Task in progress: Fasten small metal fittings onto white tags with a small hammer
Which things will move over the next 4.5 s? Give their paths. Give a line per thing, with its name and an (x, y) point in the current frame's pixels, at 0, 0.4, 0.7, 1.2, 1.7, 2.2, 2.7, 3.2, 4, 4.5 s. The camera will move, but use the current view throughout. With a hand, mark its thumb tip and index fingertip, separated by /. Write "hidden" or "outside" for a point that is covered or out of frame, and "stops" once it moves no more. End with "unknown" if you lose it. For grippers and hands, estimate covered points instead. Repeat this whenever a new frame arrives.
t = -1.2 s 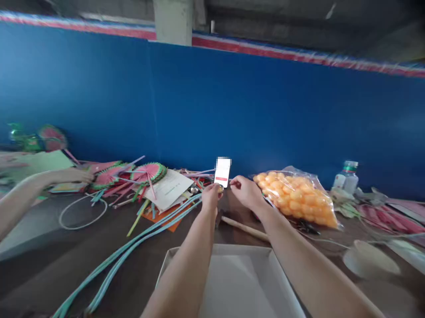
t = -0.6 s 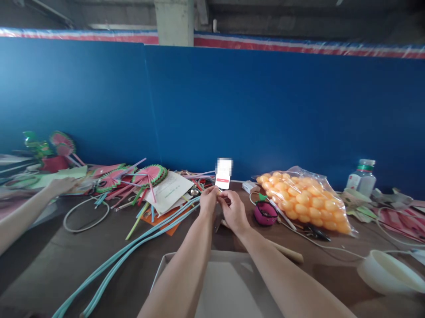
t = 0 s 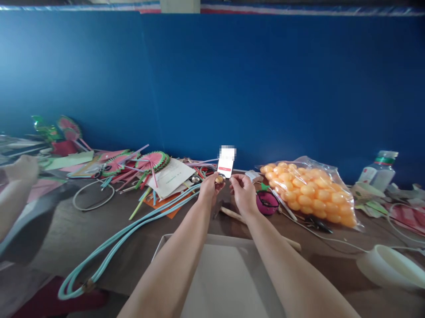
right hand: (231, 177)/(232, 177) (228, 178)/(228, 178) (229, 178)/(229, 178) (223, 181)/(223, 181) (220, 184)/(220, 184) stops

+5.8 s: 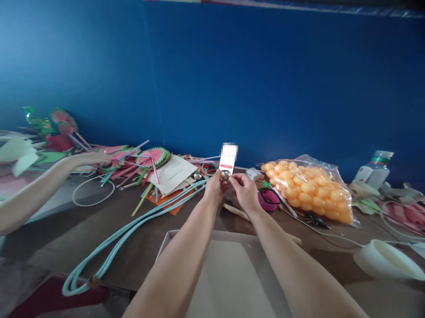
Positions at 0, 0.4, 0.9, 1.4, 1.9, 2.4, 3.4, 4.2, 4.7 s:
left hand: (220, 170)/(224, 173) (222, 170)/(225, 173) (225, 171)/(225, 173) (227, 170)/(226, 171) stops

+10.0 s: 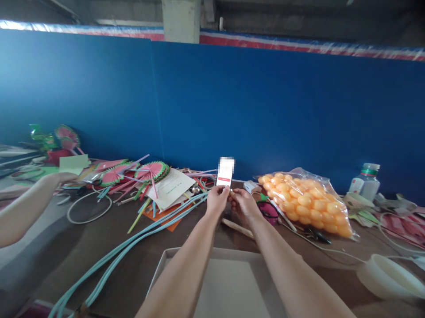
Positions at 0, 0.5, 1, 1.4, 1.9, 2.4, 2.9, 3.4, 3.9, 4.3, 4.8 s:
small round metal fitting: (230, 192) (230, 191) (229, 192) (228, 191) (223, 189) (220, 190) (220, 192) (223, 193) stops
wooden stick tool: (250, 233) (250, 233) (250, 233) (250, 233) (250, 233) (256, 238) (258, 224) (259, 214) stops
left hand: (228, 186)/(229, 188) (228, 186)/(228, 186) (228, 187)/(229, 190) (228, 185)/(228, 187) (222, 183)/(223, 185) (216, 184)/(220, 187) (216, 184)/(219, 187) (223, 185)/(224, 190) stops
right hand: (230, 191)/(233, 191) (230, 190)/(233, 191) (229, 190)/(232, 192) (231, 189)/(233, 191) (235, 195)/(235, 193) (263, 245)/(257, 234) (268, 232)/(260, 225) (267, 226)/(261, 220) stops

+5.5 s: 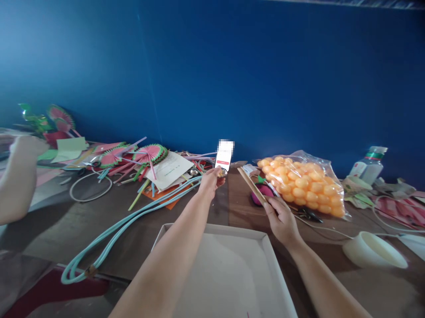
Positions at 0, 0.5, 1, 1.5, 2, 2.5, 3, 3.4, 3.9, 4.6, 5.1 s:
wooden stick tool: (257, 193) (254, 193) (253, 193) (256, 193) (256, 193) (253, 195) (251, 197) (252, 196) (251, 197) (250, 204) (249, 207)
right hand: (265, 204)/(260, 198) (262, 205)/(257, 200) (263, 205)/(258, 199) (265, 205)/(260, 199) (264, 205)/(259, 199) (262, 206)/(258, 200) (261, 208)/(256, 201) (262, 206)/(257, 200) (260, 207)/(255, 201) (258, 211)/(253, 204) (258, 213)/(253, 207)

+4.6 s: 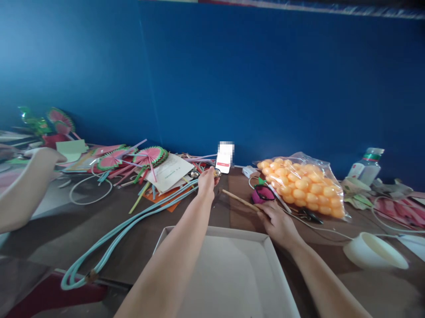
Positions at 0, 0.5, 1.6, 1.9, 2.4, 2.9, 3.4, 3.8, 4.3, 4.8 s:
left hand: (214, 166)/(215, 170) (215, 167)/(217, 170) (216, 166)/(218, 170) (220, 164)/(220, 171) (226, 169)/(223, 173) (227, 170)/(224, 171) (225, 168)/(224, 171) (226, 168)/(223, 172) (220, 166)/(221, 171) (218, 165)/(219, 170)

